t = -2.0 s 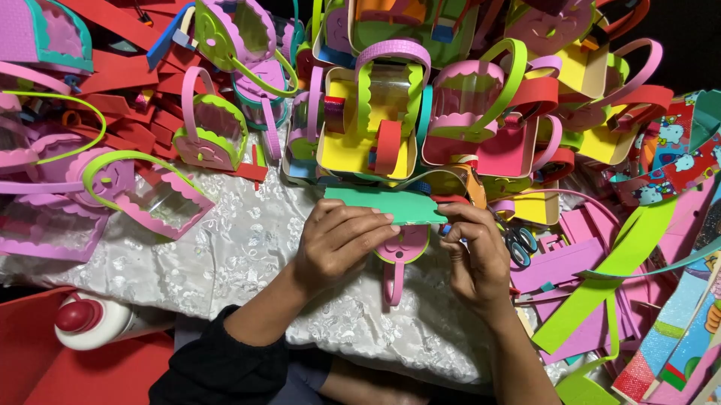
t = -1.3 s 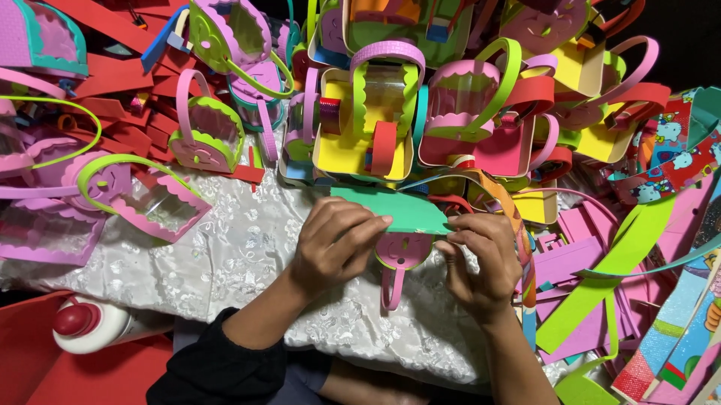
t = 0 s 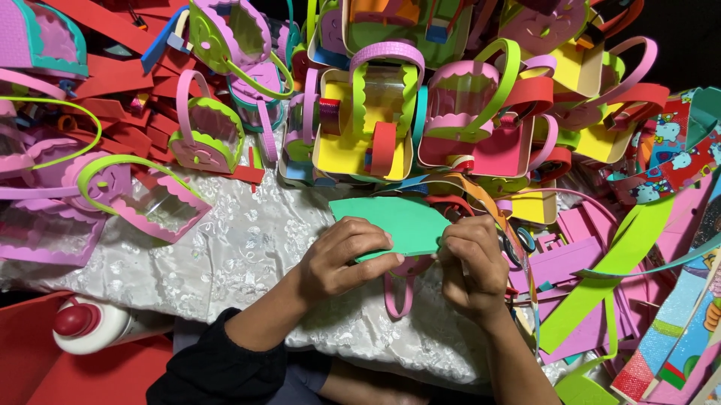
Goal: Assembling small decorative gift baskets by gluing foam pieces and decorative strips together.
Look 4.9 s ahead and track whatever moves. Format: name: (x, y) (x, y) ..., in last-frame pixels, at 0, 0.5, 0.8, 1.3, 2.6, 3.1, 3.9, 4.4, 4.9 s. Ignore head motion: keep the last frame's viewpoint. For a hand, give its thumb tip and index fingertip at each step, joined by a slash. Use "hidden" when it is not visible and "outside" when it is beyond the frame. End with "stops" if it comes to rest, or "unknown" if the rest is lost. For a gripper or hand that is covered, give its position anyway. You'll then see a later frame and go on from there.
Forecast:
left hand: (392, 258)/(400, 260) (386, 258)/(397, 257) (382, 256)/(397, 254) (383, 256)/(399, 256) (386, 240)/(396, 247) (387, 248)/(399, 253) (385, 238)/(396, 246) (389, 244)/(398, 250) (388, 243)/(399, 249)
right hand: (453, 236)/(441, 251) (438, 242)/(444, 251) (433, 243)/(436, 246) (446, 238)/(440, 253) (435, 235)/(440, 238) (441, 230)/(439, 244) (457, 237)/(448, 244) (441, 233)/(438, 242) (442, 238)/(441, 251)

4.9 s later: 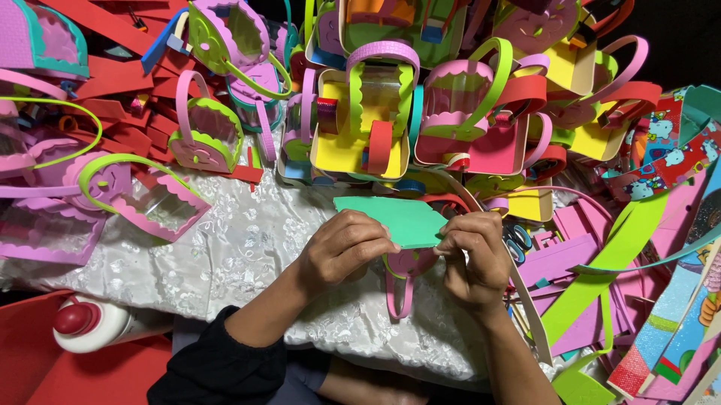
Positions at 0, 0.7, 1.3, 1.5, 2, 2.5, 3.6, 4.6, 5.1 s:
left hand: (386, 240)/(397, 246) (379, 227)/(390, 236) (384, 234)/(393, 240) (385, 237)/(395, 244) (388, 236)/(396, 244) (391, 242)/(400, 247) (386, 234)/(393, 241) (397, 252)/(404, 257) (371, 217)/(365, 213)
right hand: (439, 236)/(438, 249) (470, 234)/(461, 234) (438, 231)/(441, 235) (439, 229)/(442, 235) (442, 226)/(442, 237) (441, 227)/(437, 239) (446, 225)/(448, 228) (455, 229)/(445, 240) (482, 216)/(473, 221)

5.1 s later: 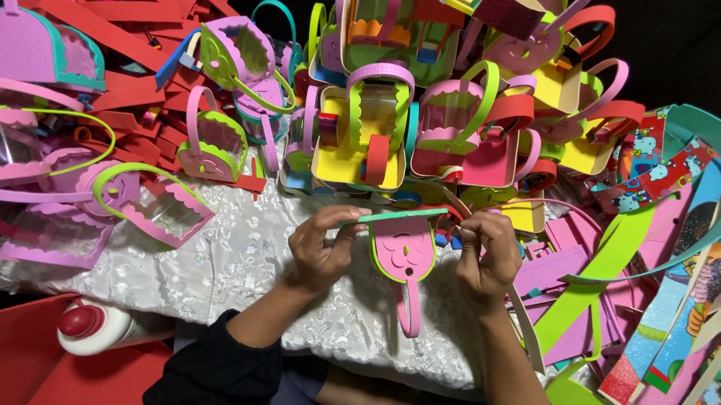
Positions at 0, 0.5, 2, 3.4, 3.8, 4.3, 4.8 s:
pink and lime foam basket on a green base: (400, 242) (384, 227) (390, 236) (437, 220) (442, 243) (444, 245) (445, 253)
left hand: (367, 223)/(361, 219) (329, 193)/(329, 180) (337, 197)/(339, 185) (370, 214)/(363, 212) (378, 229)/(369, 228) (381, 231)/(367, 234) (380, 236)/(372, 238)
right hand: (472, 224)/(463, 229) (453, 221)/(448, 218) (436, 233)/(433, 227) (470, 216)/(465, 212) (472, 216)/(464, 209) (476, 216)/(467, 215) (479, 219)/(468, 216)

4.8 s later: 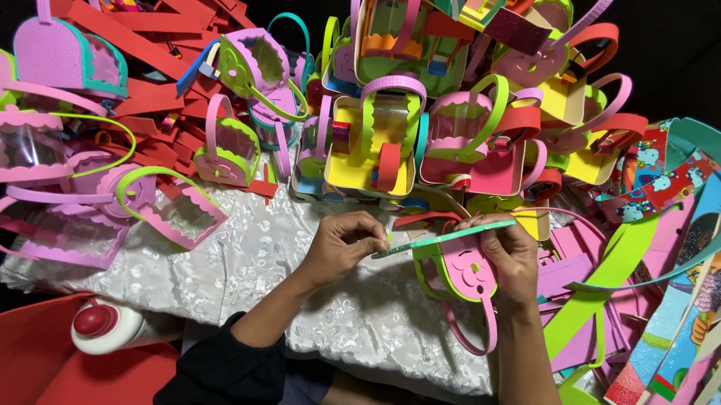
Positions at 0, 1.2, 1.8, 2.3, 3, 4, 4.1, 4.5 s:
pink and lime foam basket on a green base: (454, 261) (450, 257) (446, 255) (452, 254) (453, 251) (450, 251) (449, 251) (437, 268)
left hand: (392, 244)/(384, 246) (375, 230)/(373, 238) (361, 219)/(363, 226) (381, 232)/(380, 229) (383, 241)/(383, 237) (377, 232)/(377, 232) stops
right hand: (488, 228)/(477, 225) (481, 227)/(472, 227) (476, 228)/(468, 228) (485, 224)/(476, 223) (493, 222)/(483, 218) (488, 224)/(478, 220) (488, 225)/(477, 221) (458, 238)/(451, 235)

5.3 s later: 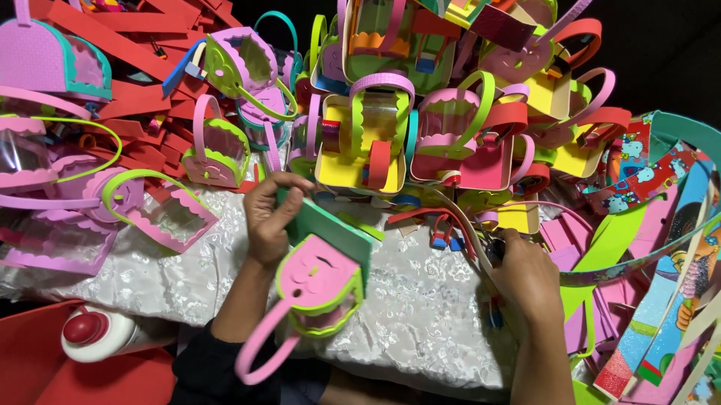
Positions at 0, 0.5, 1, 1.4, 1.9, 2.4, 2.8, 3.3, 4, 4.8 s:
pink and lime foam basket on a green base: (321, 268) (380, 259) (391, 259) stops
black and blue scissors: (496, 245) (501, 233) (448, 232) (436, 239) (430, 243) (425, 248) (423, 252) (424, 251) (422, 254) (434, 248)
left hand: (298, 183)/(309, 181) (350, 216)/(344, 201) (372, 229)/(372, 230) (387, 237)/(387, 233) (391, 238)/(387, 240) (387, 239)/(383, 237) (386, 244)/(386, 235) (380, 234)/(379, 235) (393, 250)/(380, 240) (368, 230)/(367, 233)
right hand: (498, 272)/(501, 245) (487, 251)/(501, 220) (427, 243)/(440, 213) (417, 247)/(431, 219) (410, 249)/(425, 226) (406, 251)/(422, 230) (406, 254)/(421, 233) (412, 257)/(431, 231) (410, 262)/(427, 236) (421, 254)/(439, 231)

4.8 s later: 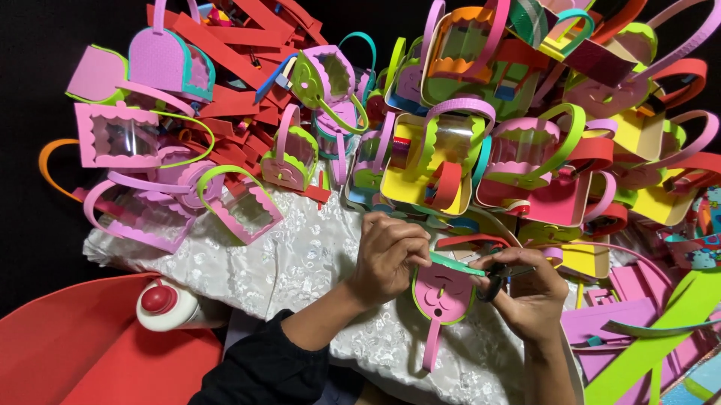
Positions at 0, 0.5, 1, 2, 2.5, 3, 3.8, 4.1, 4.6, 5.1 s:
pink and lime foam basket on a green base: (444, 287) (451, 281) (453, 274) (459, 275) (452, 271) (453, 268) (452, 278) stops
black and blue scissors: (497, 278) (519, 263) (512, 293) stops
small white glue bottle: hidden hidden hidden outside (703, 270) (642, 264) (547, 254) (534, 253) (539, 255) (539, 256)
red cartoon-print strip with teal back: (699, 247) (699, 247) (699, 247) (699, 247) (683, 196) (681, 214) stops
left hand: (428, 250)/(425, 252) (437, 251)/(448, 246) (422, 244)/(444, 239) (431, 250)/(442, 231) (428, 248)/(439, 237) (431, 245)/(438, 233) (440, 258)/(435, 250) (438, 260)/(432, 254) stops
right hand: (477, 281)/(499, 261) (501, 275)/(517, 249) (525, 292)/(532, 271) outside (688, 260)/(712, 250) outside (589, 249)/(542, 245) (558, 243)/(528, 247) (552, 243)/(529, 249) (548, 245)/(529, 249)

